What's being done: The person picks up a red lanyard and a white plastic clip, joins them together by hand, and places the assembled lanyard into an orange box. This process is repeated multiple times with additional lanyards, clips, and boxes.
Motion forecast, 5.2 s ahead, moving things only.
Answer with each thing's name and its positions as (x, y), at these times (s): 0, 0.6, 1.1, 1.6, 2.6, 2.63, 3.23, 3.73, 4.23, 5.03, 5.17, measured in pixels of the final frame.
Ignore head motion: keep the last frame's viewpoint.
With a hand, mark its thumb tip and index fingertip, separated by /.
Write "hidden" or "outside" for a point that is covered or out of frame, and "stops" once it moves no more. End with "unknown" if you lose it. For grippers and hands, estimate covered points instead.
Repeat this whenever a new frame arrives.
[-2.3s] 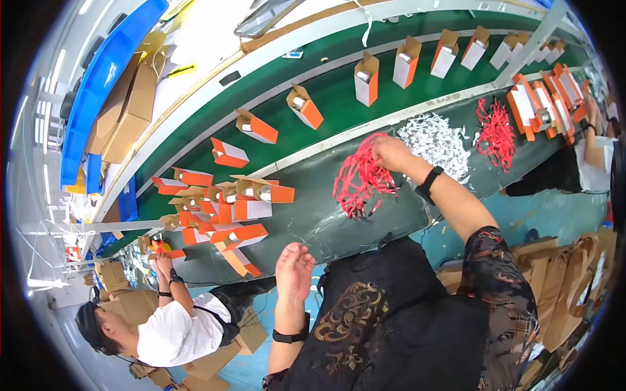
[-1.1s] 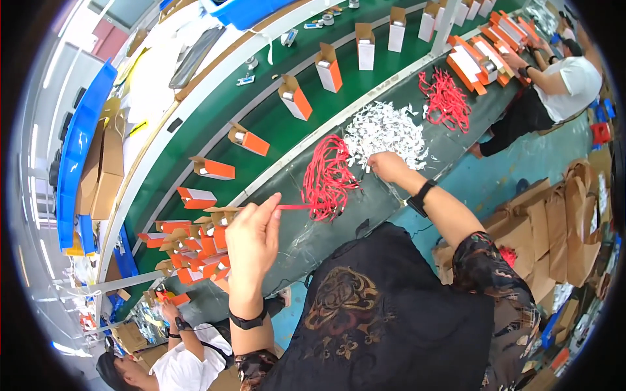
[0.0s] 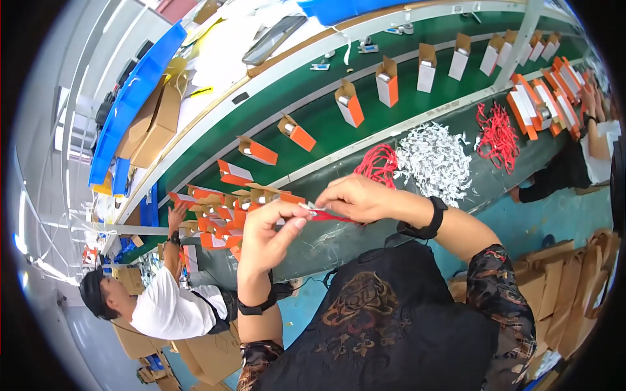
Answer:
red lanyard: (331, 217) (346, 209) (317, 213) (316, 230) (261, 220) (265, 224) (242, 212) (195, 189) hidden hidden hidden
white plastic clip: (309, 207) (314, 186) (303, 208) (308, 234) (251, 225) (256, 229) (236, 216) (190, 193) hidden hidden hidden
left hand: (304, 220)/(306, 211) (344, 208)/(352, 201) (313, 211)/(320, 213) (300, 228)/(302, 224) (246, 221)/(242, 218) (253, 226)/(248, 223) (246, 215)/(239, 209) (194, 193)/(191, 188) (207, 181)/(205, 180) (249, 255)/(247, 247) (288, 262)/(285, 252)
right hand: (331, 209)/(323, 205) (328, 191)/(327, 186) (312, 212)/(311, 211) (322, 239)/(315, 237) (263, 220)/(264, 213) (261, 215)/(263, 210) (231, 206)/(232, 205) (258, 187)/(252, 169) (338, 173)/(337, 157) (361, 195)/(359, 191) (357, 195)/(357, 193)

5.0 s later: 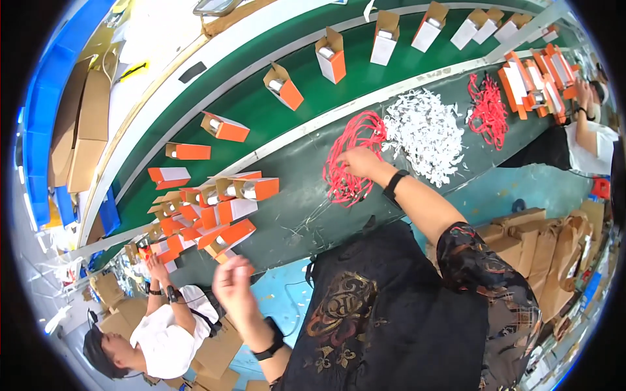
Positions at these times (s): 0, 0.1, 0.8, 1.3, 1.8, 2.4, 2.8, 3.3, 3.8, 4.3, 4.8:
red lanyard: hidden hidden hidden (333, 258) (396, 211) (335, 223) (365, 228) (379, 230) (357, 234) (329, 248) (234, 222)
white plastic clip: hidden hidden hidden hidden hidden hidden (413, 144) (357, 226) (345, 229) (345, 260) (231, 218)
left hand: (239, 270)/(234, 261) (286, 269)/(281, 258) (318, 217)/(309, 195) (318, 238)/(310, 205) (372, 231)/(378, 236) (331, 235)/(327, 238) (359, 232)/(356, 235) (342, 220)/(334, 226) (337, 221)/(354, 215) (311, 237)/(312, 233) (232, 223)/(232, 206)
right hand: (346, 167)/(344, 163) (342, 168)/(340, 165) (315, 225)/(316, 214) (342, 239)/(351, 238) (449, 179)/(434, 183) (412, 151)/(414, 149) (415, 146)/(414, 145) (361, 216)/(359, 217) (353, 229)/(357, 222) (340, 249)/(338, 246) (260, 235)/(239, 233)

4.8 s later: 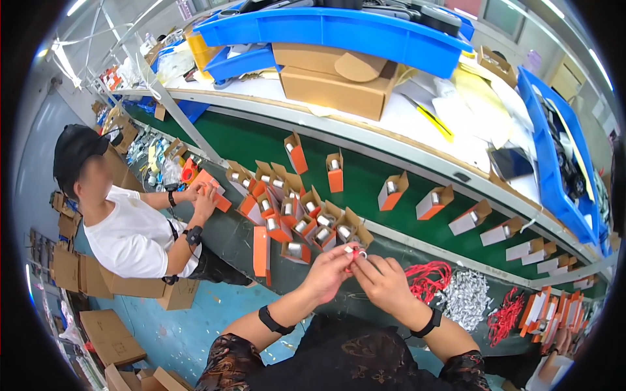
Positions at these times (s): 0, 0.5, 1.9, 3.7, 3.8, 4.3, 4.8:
red lanyard: hidden hidden (438, 304) (405, 328) (408, 330) (408, 325) (394, 308)
white plastic clip: hidden hidden hidden (437, 305) (433, 303) (412, 317) (406, 310)
left hand: (349, 254)/(358, 245) (282, 129)/(284, 131) (424, 307)/(433, 280) (402, 323)/(400, 321) (403, 324)/(402, 322) (402, 317)/(409, 305) (394, 312)/(394, 305)
right hand: (365, 280)/(356, 267) (407, 273)/(407, 262) (445, 299)/(441, 300) (441, 310)/(441, 304) (438, 306)/(437, 300) (416, 314)/(410, 309) (413, 317)/(412, 298)

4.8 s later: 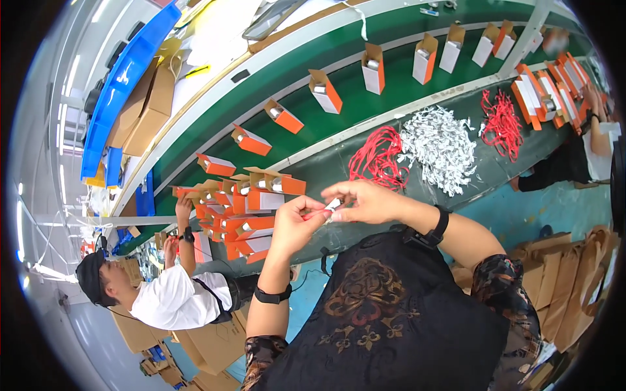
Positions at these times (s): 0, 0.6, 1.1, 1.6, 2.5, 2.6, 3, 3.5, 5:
red lanyard: (316, 212) (339, 209) (309, 234) (256, 208) hidden hidden hidden hidden hidden
white plastic clip: (333, 205) (318, 178) (319, 233) hidden hidden hidden hidden hidden hidden
white plastic clip: hidden hidden hidden hidden (353, 213) (353, 213) (353, 213) (353, 213) (362, 152)
left hand: (326, 215)/(321, 209) (326, 199)/(341, 195) (290, 212)/(298, 208) (251, 206)/(256, 198) (191, 166)/(196, 165) (192, 165)/(199, 162) (175, 178)/(183, 179) (201, 231)/(208, 221) (369, 183)/(363, 146)
right hand: (336, 208)/(324, 192) (324, 180)/(323, 173) (322, 233)/(316, 232) (268, 215)/(262, 213) (306, 167)/(300, 163) (321, 166)/(315, 161) (362, 168)/(362, 164) (368, 218)/(359, 207) (353, 156)/(356, 150)

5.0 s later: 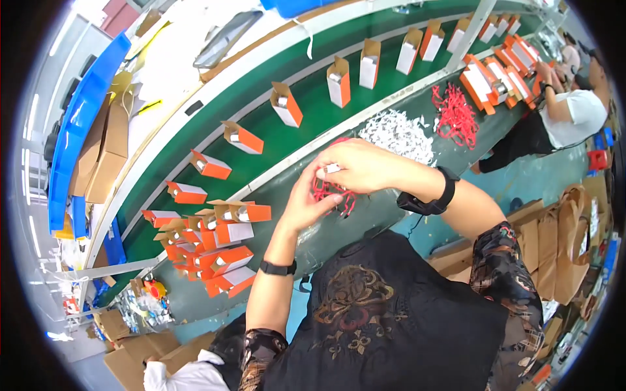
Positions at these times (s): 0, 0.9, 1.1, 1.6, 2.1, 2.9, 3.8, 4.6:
red lanyard: hidden (331, 174) (337, 139) (342, 148) (348, 195) (344, 194) (325, 207) (313, 229)
white plastic clip: (330, 169) (352, 144) (388, 100) (406, 93) (386, 146) (367, 174) (359, 173) (308, 224)
left hand: (339, 197)/(327, 162) (320, 202)/(326, 181) (311, 207)/(323, 215) (312, 215)/(313, 207) (304, 212)/(306, 212) (328, 207)/(309, 191) (301, 210)/(302, 211) (312, 209)/(319, 208)
right hand: (320, 174)/(322, 168) (341, 155)/(347, 152) (355, 104)/(354, 108) (375, 82)/(370, 91) (364, 146)/(364, 151) (349, 185)/(371, 184) (349, 185)/(349, 179) (322, 222)/(325, 213)

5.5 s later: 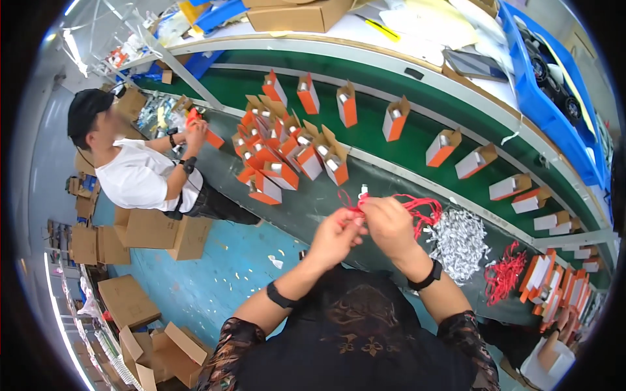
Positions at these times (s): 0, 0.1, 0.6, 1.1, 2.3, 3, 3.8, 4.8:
red lanyard: (354, 205) (345, 203) (292, 155) (253, 77) hidden hidden hidden hidden
white plastic clip: (364, 193) (354, 210) (294, 151) hidden hidden hidden hidden hidden
red lanyard: hidden hidden hidden hidden hidden (387, 237) (353, 213) (374, 242)
left hand: (358, 221)/(361, 218) (344, 215)/(346, 213) (295, 166)/(304, 157) (251, 77)/(252, 78) (235, 71)/(227, 78) (299, 255)/(302, 252) (302, 282)/(302, 272) (347, 222)/(342, 222)
right hand: (369, 210)/(368, 205) (361, 216)/(360, 212) (303, 179)/(297, 167) (344, 192)/(343, 177) (395, 236)/(400, 228) (389, 246)/(391, 241) (352, 198)/(355, 199) (423, 243)/(423, 239)

